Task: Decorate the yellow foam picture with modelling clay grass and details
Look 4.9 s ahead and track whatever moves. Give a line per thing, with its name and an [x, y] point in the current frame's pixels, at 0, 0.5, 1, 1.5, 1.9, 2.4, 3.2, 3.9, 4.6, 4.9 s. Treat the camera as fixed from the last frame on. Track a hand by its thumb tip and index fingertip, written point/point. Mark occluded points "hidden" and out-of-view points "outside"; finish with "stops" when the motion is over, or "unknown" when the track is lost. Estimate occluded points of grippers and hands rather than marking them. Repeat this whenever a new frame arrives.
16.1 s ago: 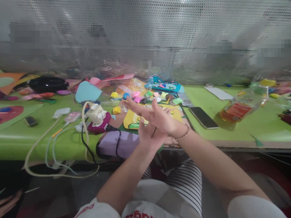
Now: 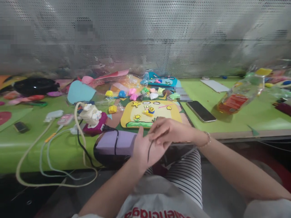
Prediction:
thin black clay strand: [149, 151] [167, 125] [159, 111] [159, 113] stops
left hand: [145, 124]/[161, 121] [155, 130]/[176, 135] [151, 121]/[150, 112] [156, 127]/[156, 120] [156, 127]/[153, 121] [157, 128]/[155, 122] [158, 129]/[156, 122] [158, 129]/[156, 122] [158, 130]/[157, 120] [159, 129]/[159, 120]
right hand: [156, 143]/[149, 141] [169, 122]/[170, 121] [161, 104]/[161, 104] [160, 109]/[160, 109] [159, 112]/[158, 112] [159, 112]/[158, 112] [159, 112]/[158, 111] [158, 113]/[158, 112] [160, 111]/[160, 111] [160, 110]/[160, 110]

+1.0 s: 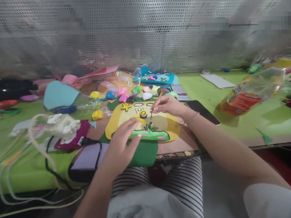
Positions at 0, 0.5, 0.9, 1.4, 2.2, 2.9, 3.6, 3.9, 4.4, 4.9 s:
thin black clay strand: [151, 117] [151, 121] [149, 122] [149, 123] [149, 123] [149, 122] [151, 121] [151, 120] [152, 120] [154, 120]
left hand: [139, 134]/[139, 120] [148, 137]/[148, 127] [149, 137]/[145, 128] [150, 138]/[147, 130] [151, 140]/[148, 130] [151, 140]/[149, 130] [151, 140]/[150, 128] [152, 139]/[152, 127] [153, 140]/[151, 127] [156, 137]/[153, 125]
right hand: [153, 110]/[153, 108] [152, 116]/[152, 115] [151, 119]/[150, 118] [150, 119]/[150, 119] [151, 119]/[150, 118] [150, 120]/[150, 119] [153, 118]/[153, 117] [152, 116]/[152, 116] [153, 115]/[153, 115] [156, 115]/[156, 117]

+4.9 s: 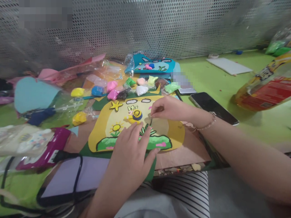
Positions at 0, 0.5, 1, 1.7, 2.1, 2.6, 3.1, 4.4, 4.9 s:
left hand: [154, 146]/[149, 129] [155, 145]/[149, 128] [157, 146]/[149, 128] [160, 140]/[150, 123] [161, 142]/[150, 124] stops
right hand: [154, 116]/[153, 118] [157, 119]/[155, 122] [158, 123]/[156, 126] [156, 122]/[155, 123] [158, 122]/[156, 123] [159, 122]/[155, 125] [157, 122]/[159, 126] [157, 122]/[154, 126] [158, 122]/[158, 127]

